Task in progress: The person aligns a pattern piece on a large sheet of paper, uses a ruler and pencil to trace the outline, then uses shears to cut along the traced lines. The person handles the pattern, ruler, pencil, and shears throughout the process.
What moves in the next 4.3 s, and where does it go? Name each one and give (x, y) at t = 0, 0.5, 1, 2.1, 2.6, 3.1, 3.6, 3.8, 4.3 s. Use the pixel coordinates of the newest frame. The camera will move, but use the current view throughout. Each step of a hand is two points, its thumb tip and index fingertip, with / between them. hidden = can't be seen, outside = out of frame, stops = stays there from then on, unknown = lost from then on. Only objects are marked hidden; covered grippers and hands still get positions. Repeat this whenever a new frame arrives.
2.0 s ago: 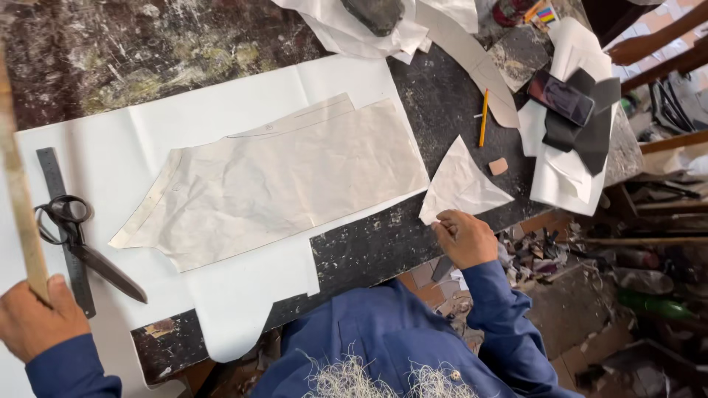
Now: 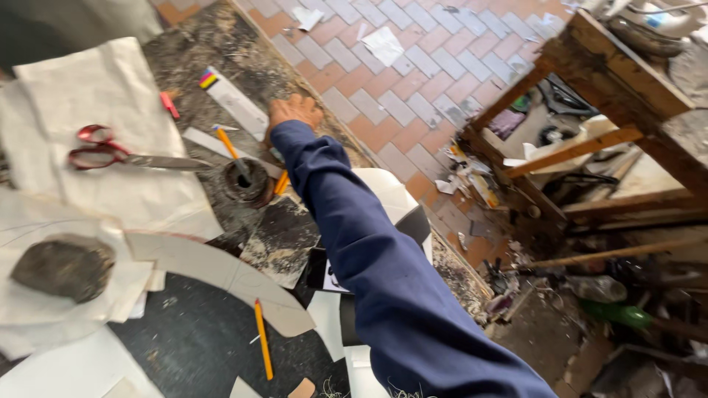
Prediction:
long white card strip with color bars: (238, 105) (216, 91) (170, 71) (262, 334) (224, 369) (188, 395) (222, 363) (210, 374) outside
right hand: (262, 152)/(273, 117) (235, 125)/(237, 101) outside/(182, 7) (303, 315)/(302, 306) (342, 312)/(338, 303) (388, 273)/(372, 274) (395, 254)/(379, 255) (383, 258)/(364, 259) (283, 368)/(280, 364)

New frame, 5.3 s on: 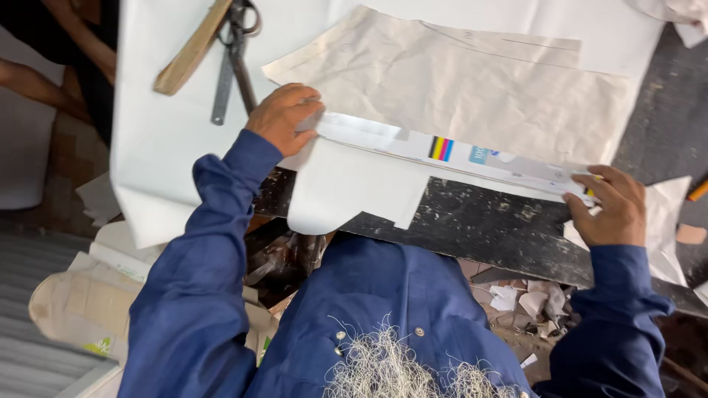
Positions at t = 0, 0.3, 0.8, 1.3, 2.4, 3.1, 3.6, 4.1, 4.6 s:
large beige paper pattern piece: (454, 88) (454, 88) (439, 84) (441, 88) (435, 97) (437, 94) (440, 90) (446, 87) (446, 87)
left hand: (312, 134)/(318, 107) (312, 139)/(315, 110) (303, 83)/(287, 32) (303, 86)/(284, 56) (292, 88)/(279, 65) (287, 91)/(274, 70) (291, 88)/(278, 66) (329, 138)/(338, 115) (324, 147)/(333, 118)
right hand: (571, 198)/(579, 183) (572, 198)/(581, 182) (590, 146)/(612, 160) (582, 144)/(626, 139) (599, 93)/(620, 61) (589, 97)/(600, 87) (592, 94)/(607, 84) (556, 188)/(562, 169) (554, 195)/(560, 170)

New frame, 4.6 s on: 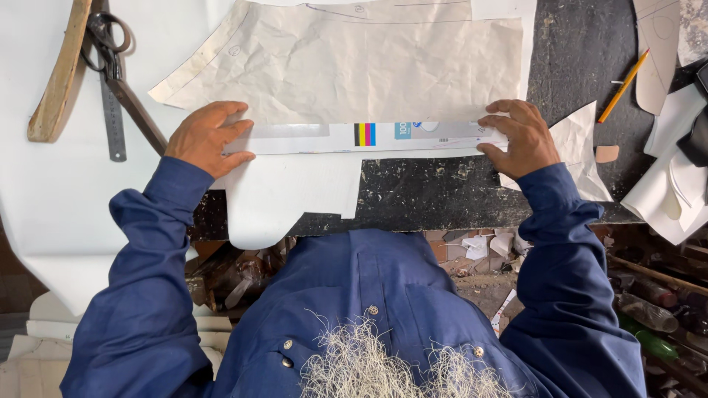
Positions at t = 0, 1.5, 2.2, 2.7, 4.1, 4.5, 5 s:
long white card strip with color bars: (361, 136) (365, 133) (364, 131) (361, 135) (378, 138) stops
yellow pencil: (624, 86) (624, 86) (624, 86) (624, 86) (362, 175) (304, 168) (323, 167)
left hand: (249, 157)/(249, 124) (231, 150)/(240, 123) (225, 134)/(244, 121) (311, 144)/(335, 138) (377, 146)/(346, 131) (392, 147)/(359, 125) (392, 149)/(360, 123)
right hand: (483, 148)/(483, 123) (485, 148)/(484, 123) (476, 144)/(475, 119) (487, 147)/(482, 125) (351, 176)/(356, 171) (277, 165)/(270, 148) (245, 175)/(249, 136)

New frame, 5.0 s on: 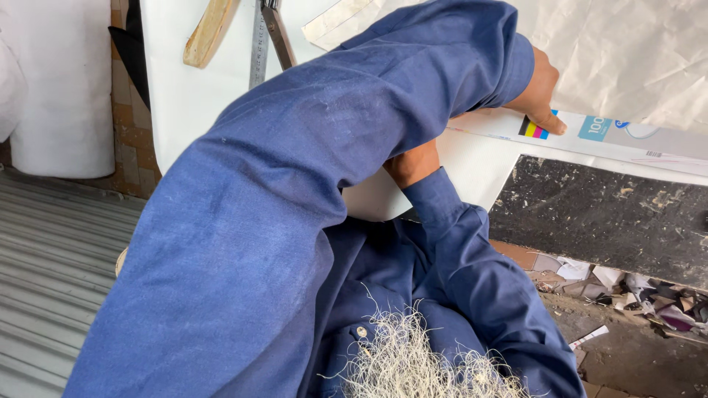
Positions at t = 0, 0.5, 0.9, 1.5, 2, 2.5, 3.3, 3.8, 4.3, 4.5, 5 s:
long white card strip with color bars: (533, 128) (534, 125) (536, 130) (536, 132) (611, 140) (661, 145) (666, 143) (640, 149) (599, 124) stops
yellow pencil: (461, 146) (487, 150) (509, 154) (597, 166) (683, 180) outside outside outside (697, 132) (693, 119) outside
left hand: (555, 143)/(516, 99) (557, 137)/(521, 92) (562, 139)/(527, 95) (567, 144)/(515, 115) (557, 139)/(549, 132) (656, 174)/(590, 144) (637, 166)/(638, 154) (559, 133)/(641, 137) (674, 41)/outside (676, 46)/outside (696, 45)/outside
right hand: (371, 137)/(391, 95) (399, 144)/(403, 122) (489, 145)/(499, 138) (590, 158)/(600, 154) (664, 171)/(676, 168) outside outside outside (694, 162)/outside (691, 156)/outside outside

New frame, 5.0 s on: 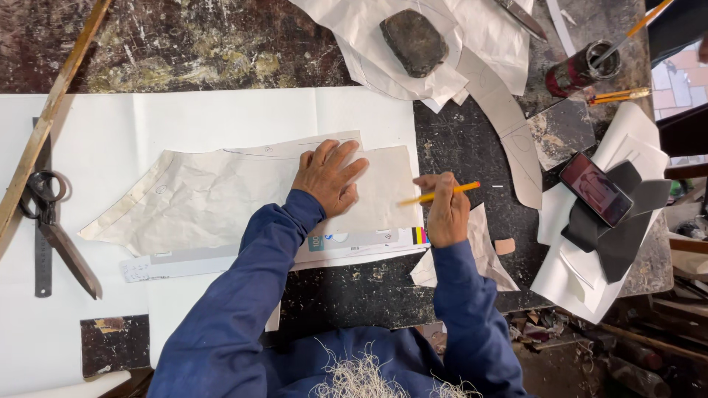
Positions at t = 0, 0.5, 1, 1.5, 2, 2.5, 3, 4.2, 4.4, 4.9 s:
yellow pencil: (440, 193) (428, 164) (391, 176) (383, 182) (386, 184) (388, 184) (392, 185) (408, 183) (433, 189) (404, 210)
right hand: (439, 179)/(417, 188) (419, 155)/(408, 151) (394, 167)/(385, 159) (370, 171)/(377, 168) (373, 174)/(380, 170) (379, 174)/(385, 170) (386, 172)/(392, 169) (401, 168)/(407, 168) (421, 177)/(423, 172) (396, 215)/(394, 197)

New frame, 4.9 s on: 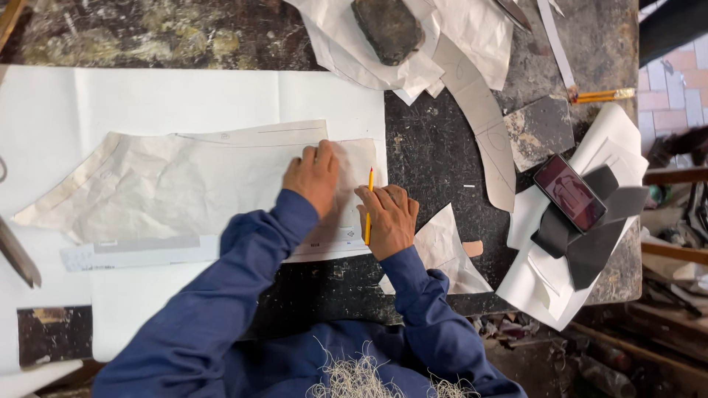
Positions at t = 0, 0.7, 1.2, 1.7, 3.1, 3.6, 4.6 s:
yellow pencil: (370, 206) (396, 120) (403, 132) (404, 140) (440, 160) (414, 183) (413, 203)
left hand: (328, 180)/(328, 155) (367, 208)/(362, 143) stops
right hand: (361, 210)/(359, 191) (376, 122)/(374, 129) (383, 131)/(380, 133) (383, 142)/(383, 140) (410, 163)/(407, 160) (392, 182)/(391, 178) (394, 203)/(391, 200)

